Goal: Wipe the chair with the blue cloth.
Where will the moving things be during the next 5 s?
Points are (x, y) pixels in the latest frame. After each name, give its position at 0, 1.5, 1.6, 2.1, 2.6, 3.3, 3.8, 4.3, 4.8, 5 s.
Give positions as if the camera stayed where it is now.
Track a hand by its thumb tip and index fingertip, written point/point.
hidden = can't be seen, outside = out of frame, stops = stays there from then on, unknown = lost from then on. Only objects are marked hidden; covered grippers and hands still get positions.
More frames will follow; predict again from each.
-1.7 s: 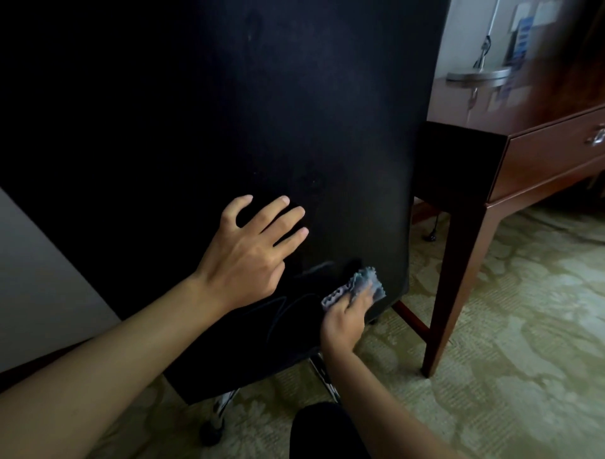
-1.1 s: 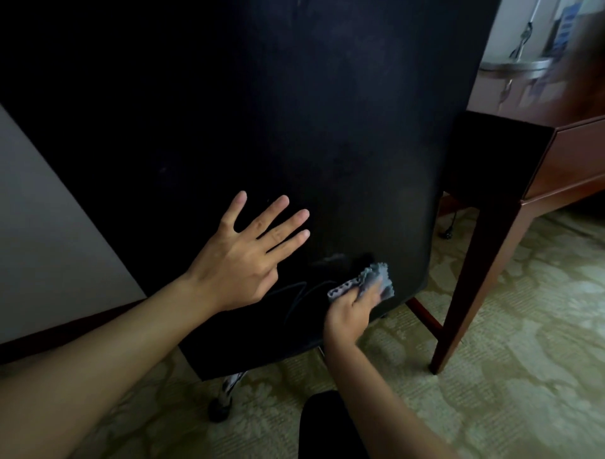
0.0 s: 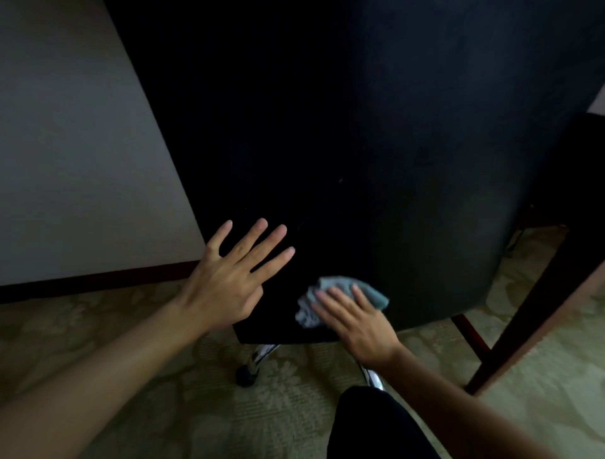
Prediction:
blue cloth: (338, 298) (252, 279) (250, 284) (249, 229) (271, 311) (368, 316) (376, 315) (456, 253) (472, 238) (465, 225)
left hand: (259, 274)/(288, 241) (219, 274)/(231, 284) (220, 278)/(228, 292) (224, 272)/(235, 283) (227, 278)/(239, 286) (234, 287)/(246, 287) (351, 298)/(357, 266) (350, 291)/(374, 273) (302, 286)/(321, 270) (304, 288)/(321, 272)
right hand: (337, 324)/(315, 298) (249, 301)/(227, 273) (241, 311)/(222, 282) (238, 253)/(224, 220) (271, 333)/(251, 307) (366, 334)/(345, 313) (359, 343)/(340, 325) (441, 267)/(473, 244) (455, 255)/(496, 234) (443, 240)/(485, 221)

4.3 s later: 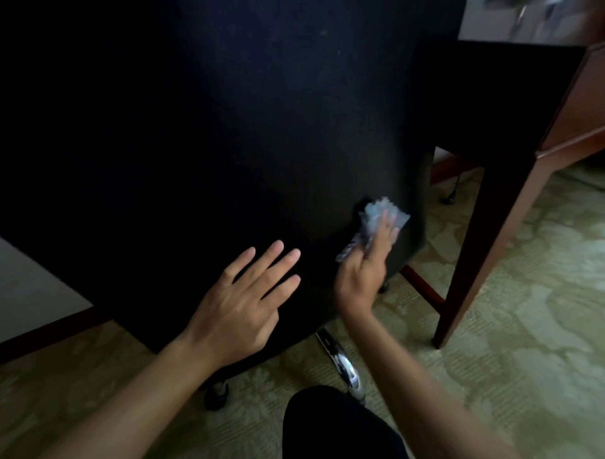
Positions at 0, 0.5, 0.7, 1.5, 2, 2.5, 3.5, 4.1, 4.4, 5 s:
blue cloth: (376, 223) (386, 205) (373, 195) (306, 147) (422, 110) (398, 273) (58, 3) outside hidden outside
left hand: (271, 296)/(291, 269) (215, 306)/(233, 281) (216, 308)/(232, 284) (196, 216)/(229, 190) (358, 126)/(387, 97) (341, 203)/(354, 192) outside unknown
right hand: (366, 242)/(390, 210) (373, 227)/(407, 195) (353, 215)/(389, 184) (296, 160)/(275, 109) (423, 128)/(451, 83) (391, 281)/(417, 271) outside unknown

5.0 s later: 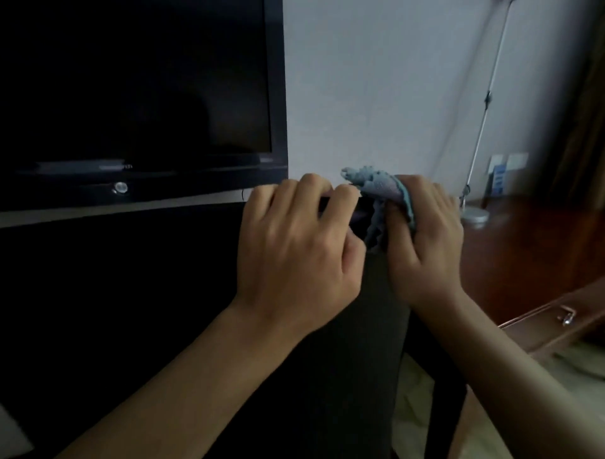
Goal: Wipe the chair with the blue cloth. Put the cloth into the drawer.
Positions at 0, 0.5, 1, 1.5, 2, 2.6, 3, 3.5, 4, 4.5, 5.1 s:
blue cloth: (383, 194) (404, 132) hidden outside outside (512, 259) (512, 259) (512, 259) (512, 259) (515, 247) (443, 211)
wooden desk drawer with ring pull: (562, 317) (562, 317) (562, 317) (562, 317) (562, 317) (562, 317) (565, 320) (602, 321) outside outside outside
left hand: (340, 220)/(339, 195) (402, 117)/(393, 110) unknown
right hand: (393, 204)/(383, 190) (452, 67)/(421, 62) unknown

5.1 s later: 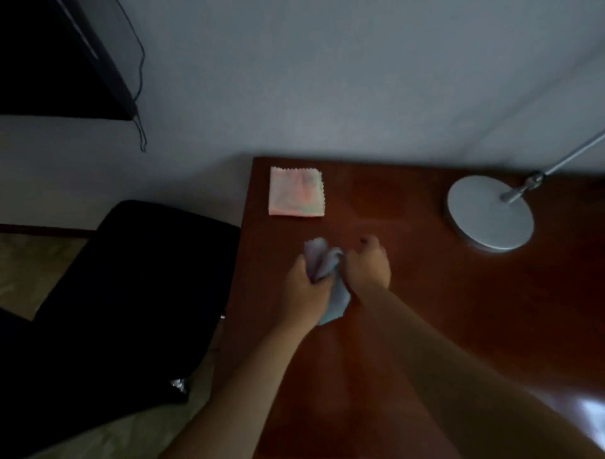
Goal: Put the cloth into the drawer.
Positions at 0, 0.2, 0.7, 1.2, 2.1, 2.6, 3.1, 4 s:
blue cloth: (327, 282) (278, 256) (248, 243) (398, 437) outside outside outside hidden
pink cloth: (297, 192) (297, 192) (300, 214) (304, 309) outside outside outside hidden
left hand: (331, 272)/(323, 257) (286, 241)/(275, 227) (264, 223)/(262, 220) (344, 346)/(336, 337) outside outside outside (238, 405)/(241, 410)
right hand: (352, 251)/(364, 237) (307, 196)/(335, 199) (313, 228)/(313, 230) (390, 375)/(360, 361) outside outside outside (380, 417)/(346, 423)

